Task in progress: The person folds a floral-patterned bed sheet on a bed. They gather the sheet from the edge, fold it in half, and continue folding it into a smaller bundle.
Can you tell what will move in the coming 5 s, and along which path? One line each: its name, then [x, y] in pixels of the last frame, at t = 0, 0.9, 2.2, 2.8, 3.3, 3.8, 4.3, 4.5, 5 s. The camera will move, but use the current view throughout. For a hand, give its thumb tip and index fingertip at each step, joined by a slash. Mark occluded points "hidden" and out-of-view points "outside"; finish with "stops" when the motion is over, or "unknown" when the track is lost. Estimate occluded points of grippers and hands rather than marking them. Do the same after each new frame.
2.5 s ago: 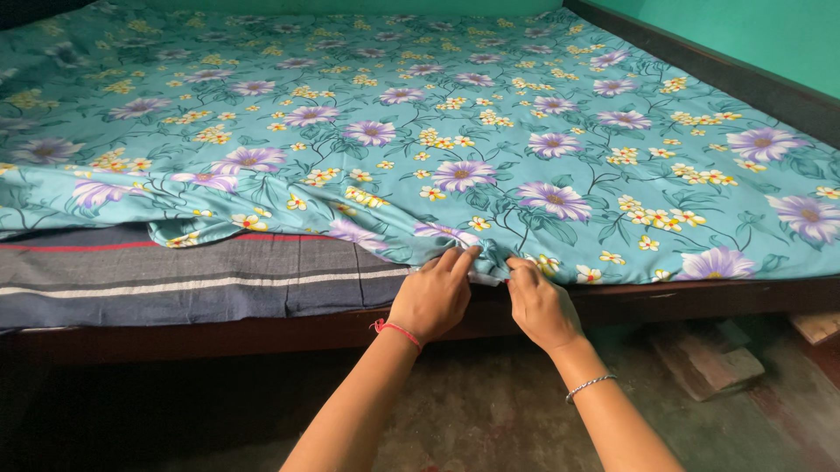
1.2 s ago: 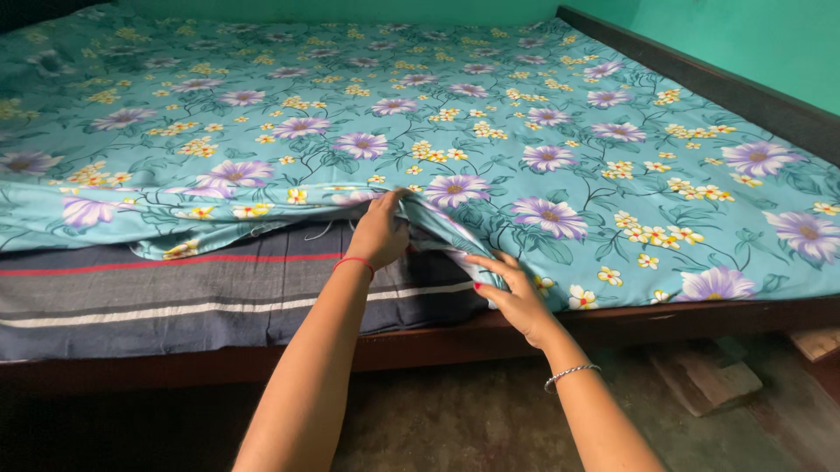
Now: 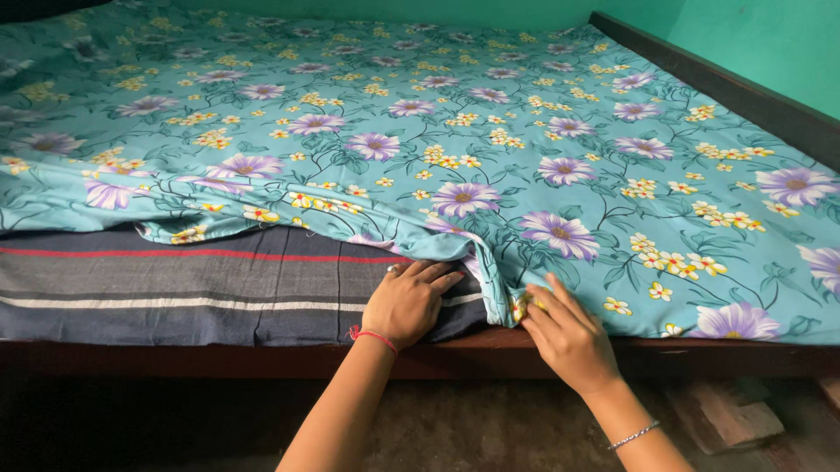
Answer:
teal floral bed sheet: [430, 144] [428, 152] [462, 160] [449, 156] [461, 155] [472, 157] [460, 155] [457, 153] [473, 155]
left hand: [437, 296]/[457, 273] [525, 318]/[532, 301] [550, 328]/[557, 318] [520, 329]/[523, 319] [549, 337]/[535, 350] [540, 300]/[532, 312] [503, 261]/[496, 247] [512, 297]/[507, 286] [593, 337]/[600, 309]
right hand: [533, 320]/[535, 308] [555, 279]/[561, 273] [554, 323]/[557, 322] [573, 328]/[571, 325] [571, 323]/[575, 327] [581, 311]/[572, 314] [598, 285]/[570, 281] [586, 267]/[563, 274] [622, 324]/[630, 320]

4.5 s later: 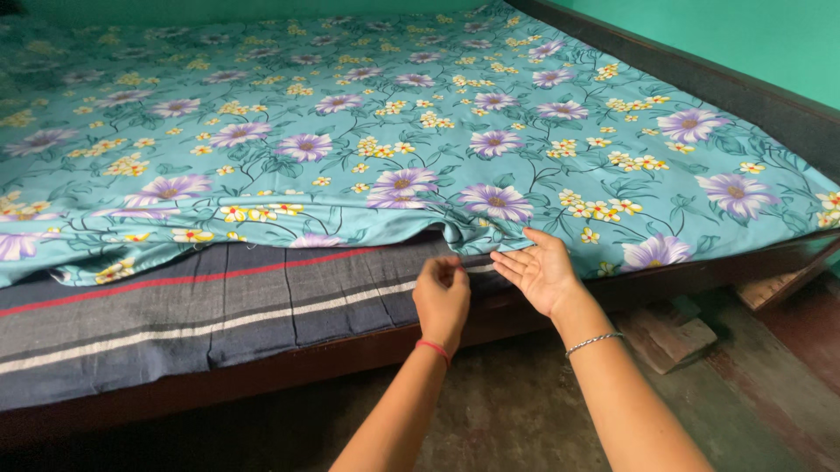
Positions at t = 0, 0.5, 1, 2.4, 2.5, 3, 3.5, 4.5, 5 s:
teal floral bed sheet: [387, 138] [401, 138] [442, 151] [428, 140] [430, 138] [428, 140] [421, 137] [425, 124] [424, 124]
left hand: [462, 270]/[457, 262] [540, 294]/[542, 267] [563, 295]/[561, 287] [576, 283]/[559, 275] [585, 284]/[567, 279] [514, 218]/[465, 222] [460, 246]/[442, 205] [473, 232]/[461, 197] [496, 250]/[496, 204]
right hand: [525, 230]/[507, 241] [564, 278]/[571, 273] [579, 286]/[580, 278] [588, 285]/[586, 273] [592, 283]/[590, 273] [586, 270]/[591, 247] [567, 233]/[560, 226] [557, 252]/[548, 241] [552, 251]/[544, 235]

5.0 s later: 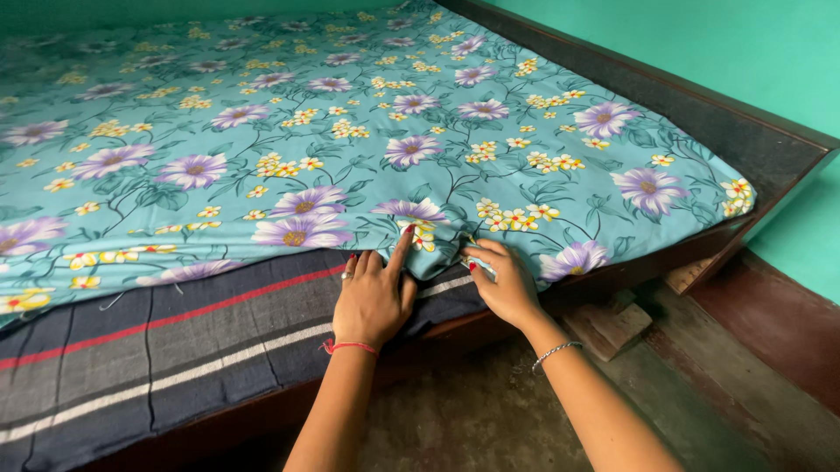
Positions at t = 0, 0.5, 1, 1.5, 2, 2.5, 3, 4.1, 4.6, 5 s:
teal floral bed sheet: [315, 144] [330, 150] [329, 150] [337, 144] [338, 146] [327, 147] [334, 141] [354, 148] [371, 143] [363, 150]
left hand: [409, 281]/[404, 229] [391, 274]/[386, 258] [401, 279]/[399, 259] [404, 280]/[394, 257] [404, 283]/[395, 262] [404, 286]/[401, 254] [405, 289]/[396, 260] [409, 292]/[391, 270] [433, 273]/[411, 276] [436, 287]/[425, 286]
right hand: [475, 271]/[466, 253] [484, 245]/[467, 232] [476, 257]/[465, 256] [460, 249]/[466, 245] [470, 261]/[456, 244] [472, 247]/[468, 226] [469, 261]/[463, 232] [499, 252]/[487, 247] [522, 301]/[528, 261] [517, 286]/[515, 273]

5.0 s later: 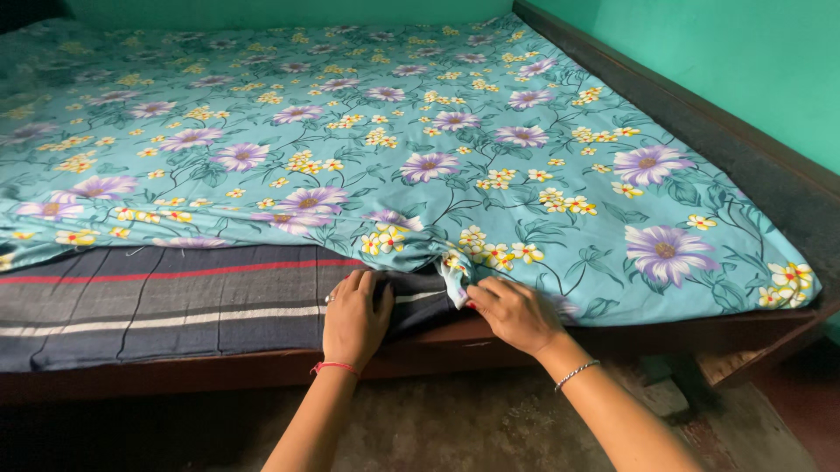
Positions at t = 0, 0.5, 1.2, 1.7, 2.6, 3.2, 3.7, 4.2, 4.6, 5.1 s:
left hand: [389, 289]/[379, 286] [467, 306]/[468, 277] [452, 278]/[457, 270] [449, 288]/[449, 273] [433, 252]/[375, 251] [433, 255]/[402, 228] [458, 262]/[453, 241] [492, 316]/[479, 303] [482, 308]/[479, 302] [469, 291]/[465, 292]
right hand: [475, 306]/[472, 293] [478, 301]/[476, 288] [482, 315]/[497, 310] [489, 319]/[500, 317] [477, 271]/[480, 260] [470, 278]/[474, 265] [480, 287]/[479, 276] [489, 275]/[488, 277] [479, 309]/[490, 296] [503, 309]/[500, 300]

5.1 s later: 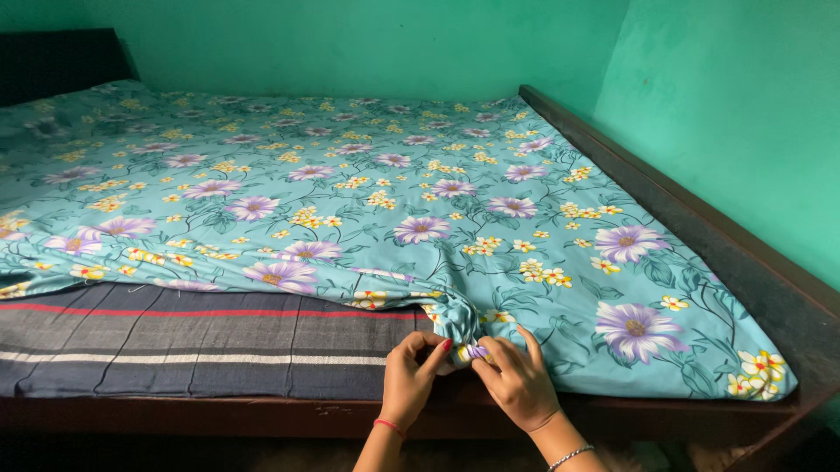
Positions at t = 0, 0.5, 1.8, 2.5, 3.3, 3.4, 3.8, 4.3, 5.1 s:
teal floral bed sheet: [346, 211] [349, 207] [352, 200] [350, 206] [353, 205] [354, 205] [353, 204] [356, 205] [365, 211]
left hand: [447, 344]/[445, 345] [454, 377]/[468, 360] [461, 344]/[461, 322] [475, 334]/[474, 330] [481, 351]/[486, 323] [478, 348]/[484, 326] [468, 343]/[475, 322] [481, 350]/[484, 298] [488, 358]/[507, 327]
right hand: [480, 365]/[477, 355] [483, 358]/[485, 348] [495, 337]/[503, 342] [491, 348]/[496, 344] [520, 343]/[528, 341] [513, 335]/[526, 335] [497, 341]/[502, 318] [495, 325]/[489, 307] [549, 363]/[548, 351]

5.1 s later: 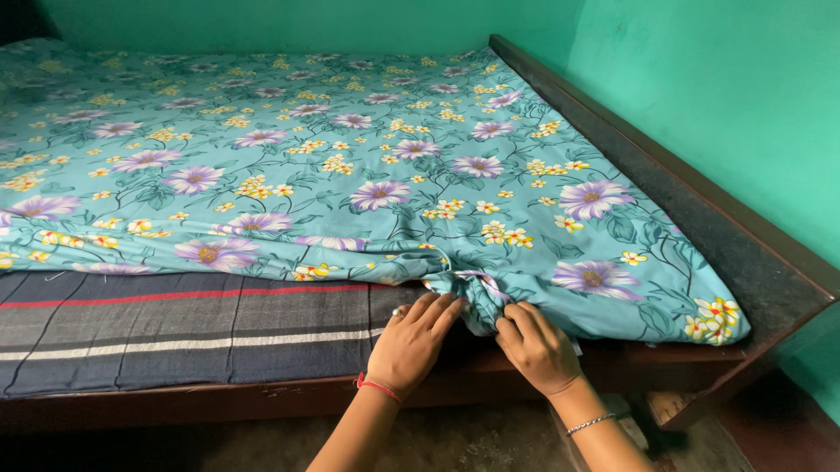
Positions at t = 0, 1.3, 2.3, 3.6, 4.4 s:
left hand: [441, 329]/[460, 296] [463, 286]/[458, 258] [494, 304]/[473, 266] [462, 278]/[457, 278] [488, 296]/[500, 253]
right hand: [504, 331]/[502, 319] [540, 298]/[552, 304] [481, 261]/[482, 246] [522, 334]/[533, 316] [538, 299]/[541, 292]

